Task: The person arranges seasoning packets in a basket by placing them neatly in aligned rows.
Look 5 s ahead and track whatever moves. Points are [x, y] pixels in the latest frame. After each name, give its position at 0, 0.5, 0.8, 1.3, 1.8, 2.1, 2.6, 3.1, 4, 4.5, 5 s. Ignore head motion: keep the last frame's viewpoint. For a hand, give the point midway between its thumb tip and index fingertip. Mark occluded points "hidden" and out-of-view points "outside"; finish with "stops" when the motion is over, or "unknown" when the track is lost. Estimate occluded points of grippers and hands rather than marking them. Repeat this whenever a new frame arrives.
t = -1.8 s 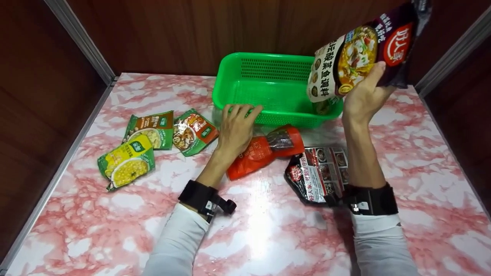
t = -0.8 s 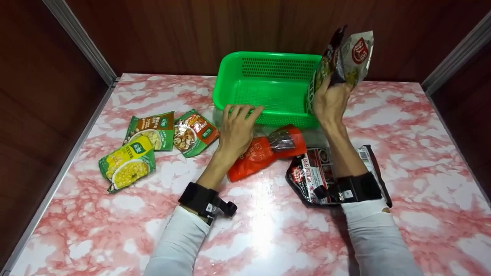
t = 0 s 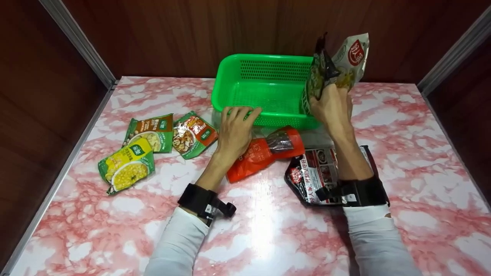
black and red fish seasoning packet: [325, 176] [325, 176] [325, 176] [325, 176] [325, 176] [325, 176] [325, 176] [325, 176] [325, 176] [325, 176] [333, 181]
right hand: [320, 96] [328, 91] [328, 89] [327, 88] [323, 94] [325, 94] [326, 94] [326, 96] [318, 144] [317, 150] [319, 155]

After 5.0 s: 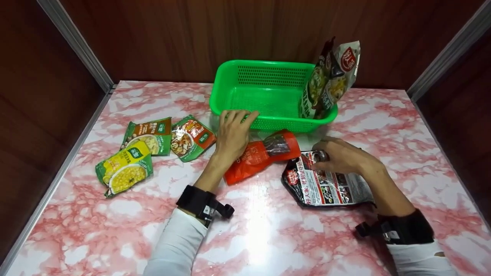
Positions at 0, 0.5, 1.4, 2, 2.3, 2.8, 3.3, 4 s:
black and red fish seasoning packet: [328, 179] [333, 185] [337, 187] [320, 167] [311, 151] [304, 117] [301, 97] [313, 89]
left hand: [256, 115] [256, 115] [256, 115] [256, 115] [257, 114] [260, 112] [257, 102] [288, 110]
right hand: [315, 158] [319, 163] [329, 163] [327, 142] [326, 127] [332, 98] [335, 85] [344, 84]

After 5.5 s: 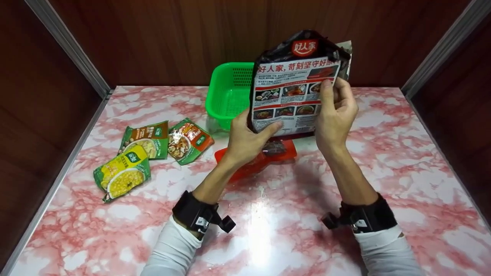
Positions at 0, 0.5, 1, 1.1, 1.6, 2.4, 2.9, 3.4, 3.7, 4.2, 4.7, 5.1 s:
black and red fish seasoning packet: [296, 87] [278, 76] [271, 78] [271, 80] [281, 85] [293, 96] [292, 96] [292, 93] [297, 90] [321, 79] [333, 76] [331, 76]
left hand: [283, 112] [269, 101] [258, 96] [258, 96] [254, 96] [271, 107] [271, 107] [272, 107] [279, 111] [267, 111] [256, 109] [249, 111]
right hand: [327, 78] [316, 78] [297, 89] [293, 91] [288, 98] [301, 94] [303, 96] [304, 96] [309, 93] [333, 83] [344, 78] [342, 79]

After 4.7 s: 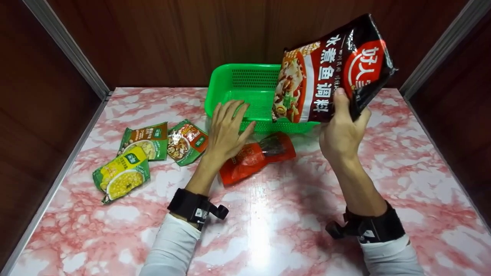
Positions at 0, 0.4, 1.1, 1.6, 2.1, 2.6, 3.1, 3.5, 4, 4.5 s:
black and red fish seasoning packet: [331, 77] [329, 77] [329, 76] [326, 73] [311, 64] [297, 64] [292, 72] [294, 79] stops
left hand: [255, 110] [248, 112] [247, 117] stops
right hand: [342, 79] [340, 80] [340, 79] [338, 91] [318, 66] [303, 52] [302, 57] [302, 66] [299, 82] [299, 84]

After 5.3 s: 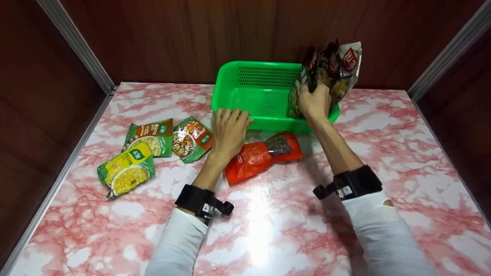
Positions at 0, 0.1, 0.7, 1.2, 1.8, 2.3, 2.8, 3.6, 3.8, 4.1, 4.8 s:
left hand: [255, 115] [255, 115] [255, 115] [255, 115] [255, 114] [255, 115] [255, 115] [256, 113] [260, 117] [267, 134] [261, 144]
right hand: [306, 82] [309, 82] [314, 87] [318, 90] [318, 95] [311, 108] [297, 118] stops

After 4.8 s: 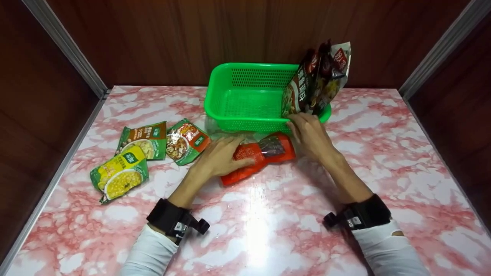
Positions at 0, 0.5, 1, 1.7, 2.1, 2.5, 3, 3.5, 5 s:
red pouch of dried chilies: [256, 157] [254, 159] [252, 161] [253, 154] [255, 155] [256, 157] [257, 158] [258, 148] [248, 103]
left hand: [255, 145] [255, 153] [251, 157] [252, 153] [253, 154] [256, 157] [258, 158] [259, 144] [262, 118]
right hand: [290, 118] [290, 118] [290, 118] [292, 115] [288, 120] [277, 151] [277, 155] [285, 151] [274, 121]

